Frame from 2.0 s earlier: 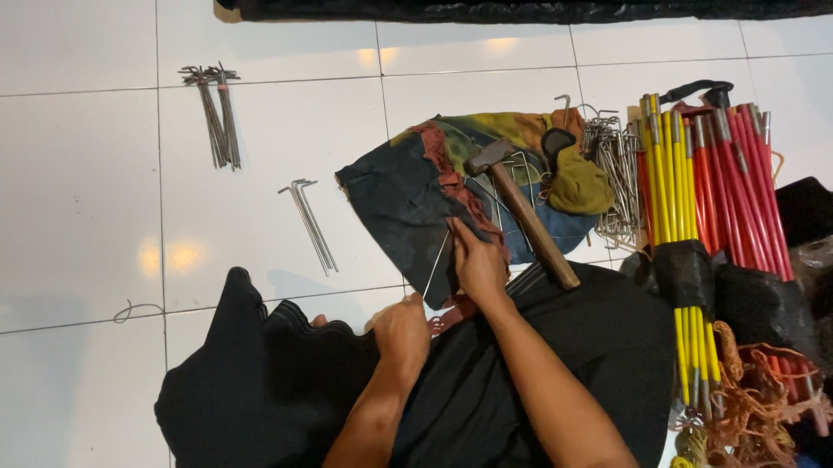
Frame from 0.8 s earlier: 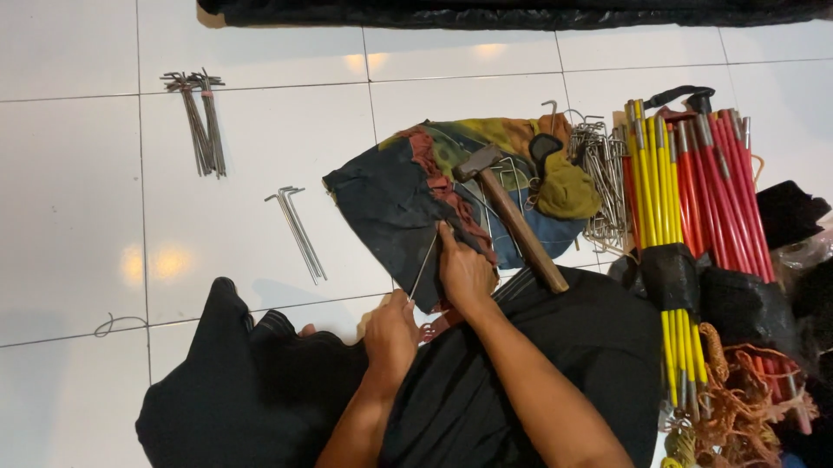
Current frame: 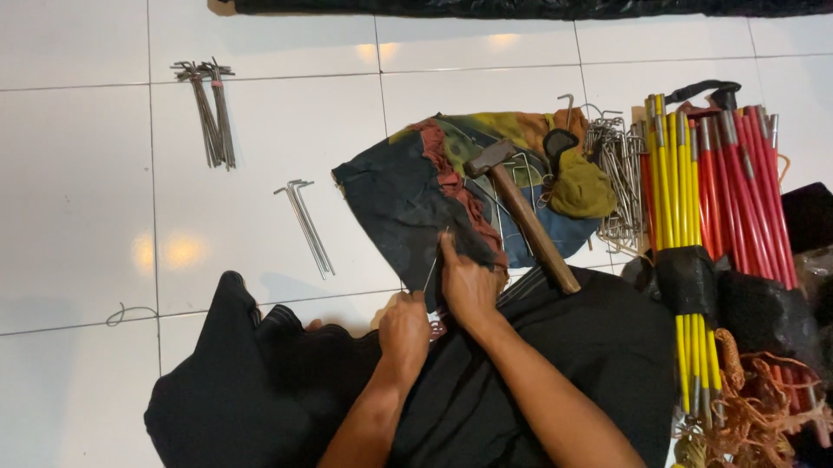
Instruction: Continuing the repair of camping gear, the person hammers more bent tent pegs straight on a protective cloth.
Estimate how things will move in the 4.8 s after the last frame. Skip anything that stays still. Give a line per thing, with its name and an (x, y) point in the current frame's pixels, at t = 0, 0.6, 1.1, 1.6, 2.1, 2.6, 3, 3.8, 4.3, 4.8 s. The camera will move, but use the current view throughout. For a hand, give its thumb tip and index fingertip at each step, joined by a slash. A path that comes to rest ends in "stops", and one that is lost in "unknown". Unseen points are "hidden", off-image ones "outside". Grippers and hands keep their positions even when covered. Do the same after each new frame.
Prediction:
olive-green rag: (578, 182) (578, 182) (578, 182) (578, 182) (578, 182) (578, 182) (578, 182) (610, 184) (410, 249) (441, 263)
hooked metal tent peg: (432, 269) (431, 265) (433, 269) (433, 269) (432, 268) (432, 268) (426, 249) (416, 222) (372, 227) (316, 233)
left hand: (414, 308)/(418, 304) (419, 306)/(416, 300) (420, 309)/(418, 318) (426, 314)/(413, 311) (416, 299)/(416, 304) (411, 294)/(406, 305) (397, 262)/(394, 272) (388, 216)/(388, 229) (387, 228)/(393, 244) (309, 216)/(319, 239)
right hand: (451, 269)/(443, 235) (453, 252)/(444, 224) (461, 246)/(452, 222) (456, 268)/(440, 244) (460, 254)/(451, 229) (464, 250)/(452, 228) (536, 214)/(544, 218) (611, 195)/(625, 160) (391, 287)/(397, 204) (437, 278)/(453, 266)

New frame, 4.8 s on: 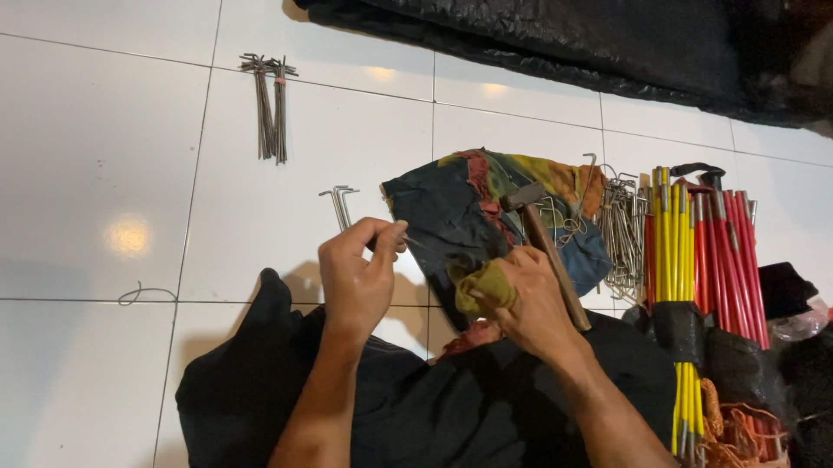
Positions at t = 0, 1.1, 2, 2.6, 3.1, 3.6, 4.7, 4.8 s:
wooden-handled hammer: (541, 243) (541, 243) (541, 243) (541, 243) (541, 243) (541, 243) (492, 250) (501, 245)
olive-green rag: (483, 286) (494, 306) (519, 282) (625, 263) (633, 269) stops
hooked metal tent peg: (406, 239) (455, 236) (478, 259) (492, 273) (468, 272) (473, 268) (432, 242) (430, 242)
left hand: (404, 222)/(407, 245) (483, 258)/(482, 261) (498, 297)/(476, 318) (490, 281)/(495, 296) (472, 259)/(472, 278) (438, 247)/(433, 246) (405, 254)/(401, 261) (404, 255)/(400, 262)
right hand: (481, 299)/(497, 290) (500, 291)/(478, 307) (552, 245)/(513, 261) (636, 246)/(659, 247) (503, 307)/(493, 311) (537, 273)/(526, 268) (512, 285)/(522, 290) (518, 283)/(532, 290)

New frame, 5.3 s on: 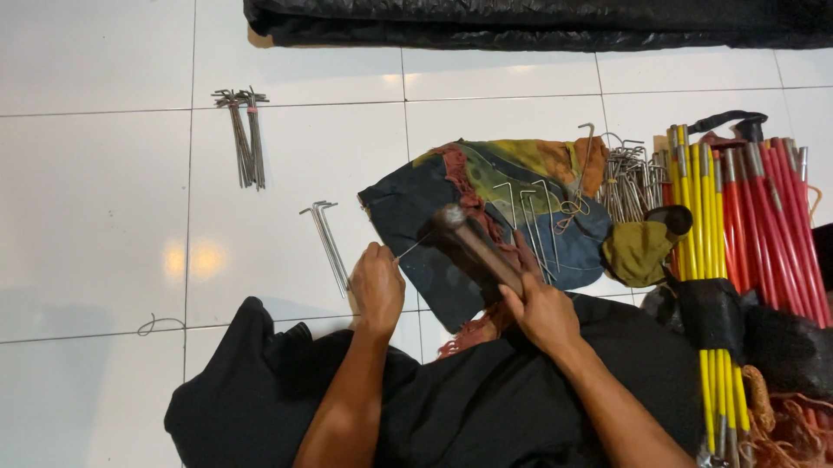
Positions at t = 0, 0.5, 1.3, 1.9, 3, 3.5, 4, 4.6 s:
wooden-handled hammer: (480, 247) (469, 261) (536, 219) (491, 233) (450, 263) (493, 229) (479, 245) (481, 247)
hooked metal tent peg: (414, 247) (419, 243) (421, 234) (420, 234) (432, 226) (423, 236) (417, 240) (419, 241)
left hand: (393, 262)/(393, 267) (396, 264)/(395, 268) (393, 246)/(391, 248) (391, 244)/(393, 255) (404, 260)/(391, 264) (409, 264)/(396, 255) (399, 247)/(395, 255) (400, 243)/(399, 255)
right hand: (501, 294)/(522, 292) (494, 300)/(516, 298) (540, 257)/(536, 280) (511, 270)/(521, 288) (479, 299)/(495, 291) (506, 261)/(512, 271) (498, 286)/(516, 289) (498, 292)/(520, 294)

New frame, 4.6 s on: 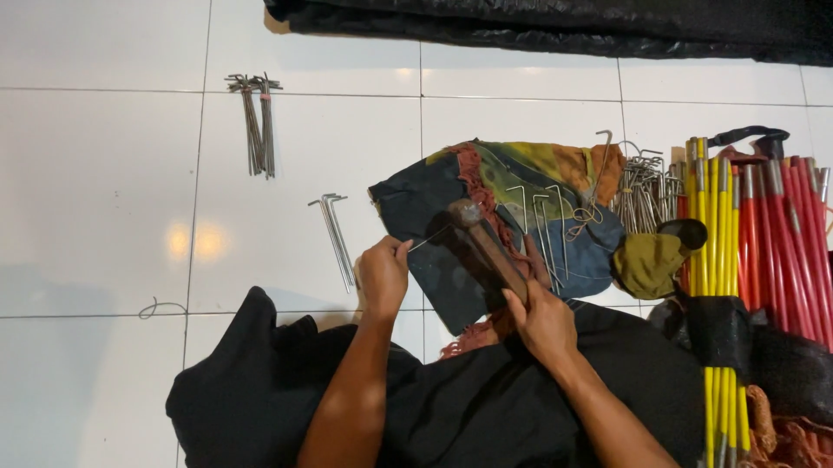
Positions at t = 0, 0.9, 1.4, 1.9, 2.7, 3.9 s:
wooden-handled hammer: (491, 250) (461, 273) (502, 242) (520, 227) (526, 226) (659, 212)
hooked metal tent peg: (427, 239) (443, 227) (430, 237) (437, 230) (334, 242) hidden
left hand: (409, 240)/(407, 253) (401, 241)/(397, 249) (404, 241)/(399, 247) (402, 245)/(399, 247) (314, 203)/(301, 196) (335, 226)/(333, 251)
right hand: (505, 295)/(526, 299) (487, 311)/(507, 309) (503, 278)/(523, 287) (529, 266)/(533, 285) (530, 259)/(527, 283) (643, 257)/(661, 255)

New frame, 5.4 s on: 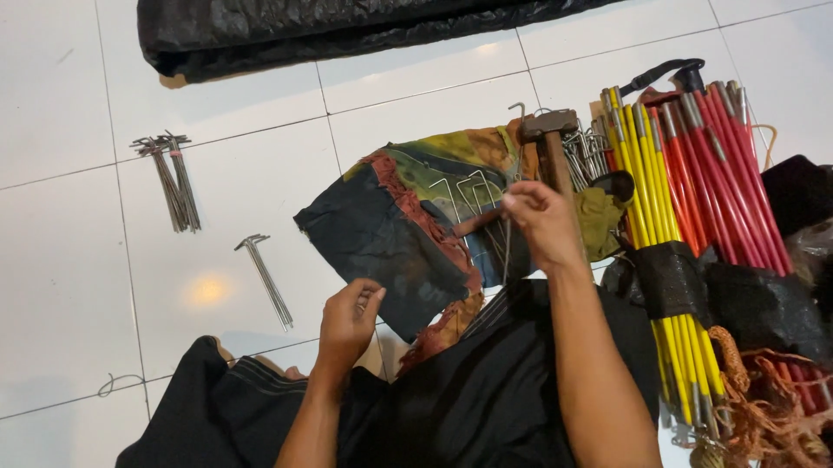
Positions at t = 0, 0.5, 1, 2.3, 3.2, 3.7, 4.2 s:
olive-green rag: (599, 218) (599, 218) (600, 203) (392, 337) (411, 338) (386, 352) (409, 312)
hooked metal tent peg: (508, 241) (395, 296) (378, 297) (368, 361) (387, 371) (331, 362) (258, 341)
left hand: (382, 291)/(383, 289) (370, 292)/(374, 293) (337, 296)/(341, 290) (360, 363)/(365, 363) (368, 379)/(375, 385) (268, 370)/(279, 364) (251, 337)/(282, 330)
right hand: (504, 198)/(512, 185) (417, 289)/(414, 274) (584, 217)/(613, 207) (394, 349)/(393, 305) (423, 367)/(396, 300) (404, 371)/(392, 350) (413, 334)/(409, 287)

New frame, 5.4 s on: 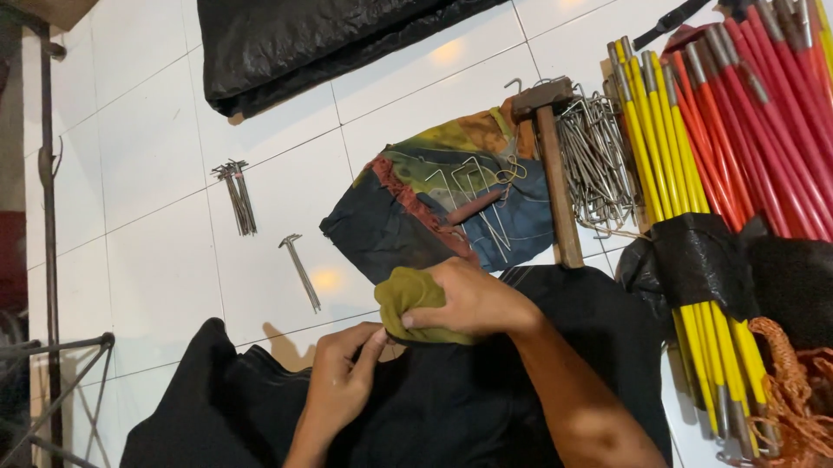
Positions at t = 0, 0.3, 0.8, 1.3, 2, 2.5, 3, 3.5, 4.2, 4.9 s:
wooden-handled hammer: (556, 169) (556, 169) (556, 169) (556, 169) (591, 161) (576, 143) (492, 180) (480, 186) (446, 216) (435, 245)
olive-green rag: (410, 304) (434, 284) (495, 210) (482, 219) stops
hooked metal tent peg: (388, 335) (411, 296) (341, 241) (378, 237) (373, 231) (354, 224) (379, 213) (417, 243) (376, 224) (386, 220)
multicolored fringed cloth: (440, 202) (440, 202) (440, 202) (440, 202) (440, 202) (440, 202) (440, 202) (430, 225) (409, 234) (409, 234)
left hand: (385, 331)/(397, 340) (397, 300)/(414, 319) (341, 234)/(355, 235) (337, 236)/(347, 238) (355, 247)/(358, 247) (335, 257)/(335, 257) (353, 248)/(353, 250) (397, 268)/(398, 274) (365, 247)/(364, 252) (372, 249)/(372, 254)
right hand: (405, 322)/(420, 314) (418, 262)/(408, 283) (474, 209)/(498, 178) (423, 254)/(420, 259) (567, 213)/(612, 206) (547, 198)/(560, 214) (485, 233)/(500, 247) (478, 235)/(494, 250) (450, 255)/(476, 260) (444, 280)/(454, 259)

